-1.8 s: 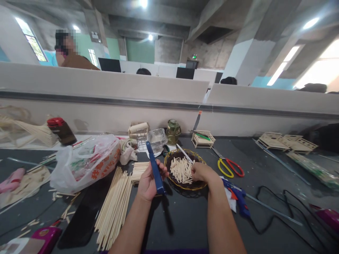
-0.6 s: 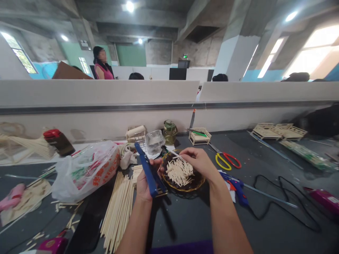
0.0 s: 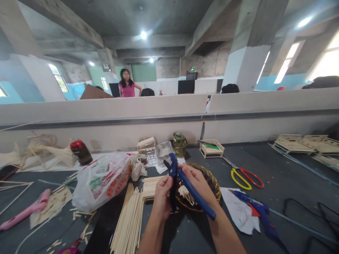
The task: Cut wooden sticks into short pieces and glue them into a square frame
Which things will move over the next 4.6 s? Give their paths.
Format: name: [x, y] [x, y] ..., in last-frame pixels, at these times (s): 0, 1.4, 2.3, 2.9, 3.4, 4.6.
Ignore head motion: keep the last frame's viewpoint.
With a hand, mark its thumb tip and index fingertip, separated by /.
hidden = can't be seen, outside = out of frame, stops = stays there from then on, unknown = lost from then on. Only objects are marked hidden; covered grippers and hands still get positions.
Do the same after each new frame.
blue hand cutter: [183, 180] [200, 176] [187, 181] [190, 187] [189, 189] [191, 195]
short wooden stick: hidden [183, 176] hidden hidden hidden [183, 184]
left hand: [174, 177]/[178, 177] [183, 180]/[185, 178] [176, 178]/[180, 176] [182, 180]/[185, 180] [181, 182]/[184, 182] [184, 184]/[187, 189]
right hand: [184, 169]/[175, 167] [191, 178]/[193, 172] [190, 190]/[186, 173] [196, 195]/[189, 176] [196, 196]/[188, 178] [194, 204]/[190, 200]

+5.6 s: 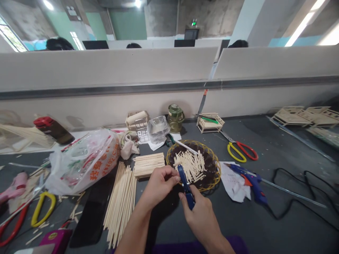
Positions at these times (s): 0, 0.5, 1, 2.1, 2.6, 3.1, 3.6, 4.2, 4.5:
blue hand cutter: [185, 186] [186, 185] [186, 184] [190, 191] [191, 187] [190, 185] [190, 185] [189, 183] [192, 184]
short wooden stick: [180, 182] [179, 181] [179, 181] [182, 178] [184, 178] [182, 174] [182, 174] [181, 171] [182, 170]
left hand: [183, 178]/[180, 182] [182, 178]/[181, 182] [181, 178]/[181, 180] [185, 178]/[185, 189] [185, 177]/[188, 184] [182, 174]/[184, 181] [182, 174]/[184, 181] [180, 172]/[183, 178] [182, 172]/[183, 174]
right hand: [183, 194]/[183, 195] [185, 193]/[183, 194] [184, 192]/[183, 194] [193, 217]/[191, 185] [194, 202]/[190, 192] [188, 194]/[187, 192] [189, 196]/[186, 193] [187, 193]/[184, 190] [189, 197]/[186, 191]

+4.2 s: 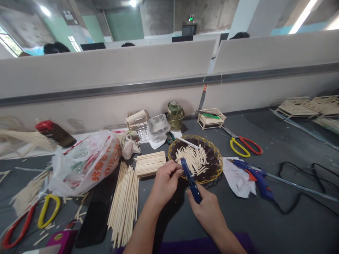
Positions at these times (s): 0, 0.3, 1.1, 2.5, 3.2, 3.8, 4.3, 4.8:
blue hand cutter: [191, 181] [193, 182] [190, 188] [188, 186] [189, 181] [188, 182] [191, 186] [191, 188]
short wooden stick: [182, 169] [182, 168] hidden [179, 177] [181, 172] [180, 174] hidden hidden
left hand: [181, 171]/[184, 176] [183, 170]/[184, 172] [183, 181]/[184, 181] [185, 175]/[181, 181] [185, 171]/[183, 177] [184, 174]/[183, 175] [182, 176]/[182, 178] [186, 180]/[189, 182]
right hand: [190, 192]/[187, 189] [191, 196]/[188, 189] [194, 199]/[194, 181] [191, 198]/[189, 196] [190, 193]/[186, 189] [189, 195]/[186, 188] [194, 199]/[194, 182] [194, 200]/[194, 182]

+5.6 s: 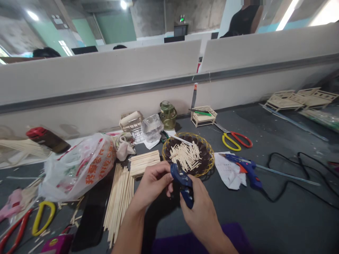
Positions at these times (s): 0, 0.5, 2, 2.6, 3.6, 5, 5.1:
blue hand cutter: [184, 184] [182, 180] [185, 179] [185, 181] [183, 182] [186, 176] [186, 176]
short wooden stick: hidden [174, 170] [170, 161] hidden hidden [179, 168] [179, 168]
left hand: [177, 176]/[178, 180] [177, 171]/[178, 175] [171, 165]/[172, 164] [175, 172]/[176, 171] [177, 175]/[177, 180] [182, 169]/[181, 169] [182, 169]/[181, 169]
right hand: [185, 197]/[185, 178] [182, 190]/[181, 188] [182, 190]/[181, 184] [187, 193]/[187, 177] [186, 196]/[185, 179] [185, 186]/[180, 181] [185, 186]/[180, 180]

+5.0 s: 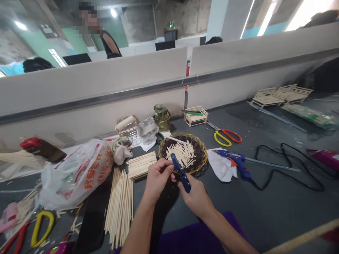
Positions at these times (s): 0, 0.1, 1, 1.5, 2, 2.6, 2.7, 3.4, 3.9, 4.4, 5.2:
blue hand cutter: [181, 173] [181, 173] [184, 174] [180, 177] [179, 180] [179, 176] [179, 175] [180, 171] [192, 172] [182, 177] [181, 181]
left hand: [176, 166]/[176, 166] [176, 166]/[175, 166] [168, 164]/[170, 162] [170, 169]/[172, 171] [172, 172]/[173, 176] [172, 167]/[172, 171] [174, 167]/[173, 168] [177, 165]/[176, 164] [167, 164]/[167, 162] [172, 170]/[173, 173] [174, 172]/[174, 175]
right hand: [180, 183]/[175, 178] [181, 182]/[176, 177] [179, 186]/[178, 179] [183, 188]/[183, 174] [182, 191]/[180, 176] [178, 187]/[175, 181] [179, 185]/[175, 180] [178, 181]/[175, 179] [183, 182]/[184, 176] [185, 188]/[183, 174] [182, 191]/[180, 182]

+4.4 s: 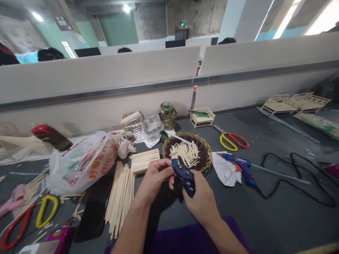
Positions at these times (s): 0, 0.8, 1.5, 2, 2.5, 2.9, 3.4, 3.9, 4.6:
blue hand cutter: [185, 176] [184, 180] [184, 171] [185, 170] [180, 169] [189, 171] [183, 176] [184, 179] [184, 179]
left hand: [177, 168]/[177, 171] [179, 170]/[178, 173] [182, 163]/[180, 162] [184, 162]/[182, 162] [178, 161]/[177, 160] [174, 161]/[174, 164] [176, 166]/[175, 171] [177, 168]/[175, 174] [179, 170]/[179, 173]
right hand: [187, 188]/[186, 174] [184, 191]/[182, 181] [181, 181]/[177, 177] [182, 181]/[179, 175] [178, 182]/[177, 179] [181, 182]/[182, 175] [182, 186]/[181, 174] [182, 189]/[179, 179] [183, 189]/[180, 176]

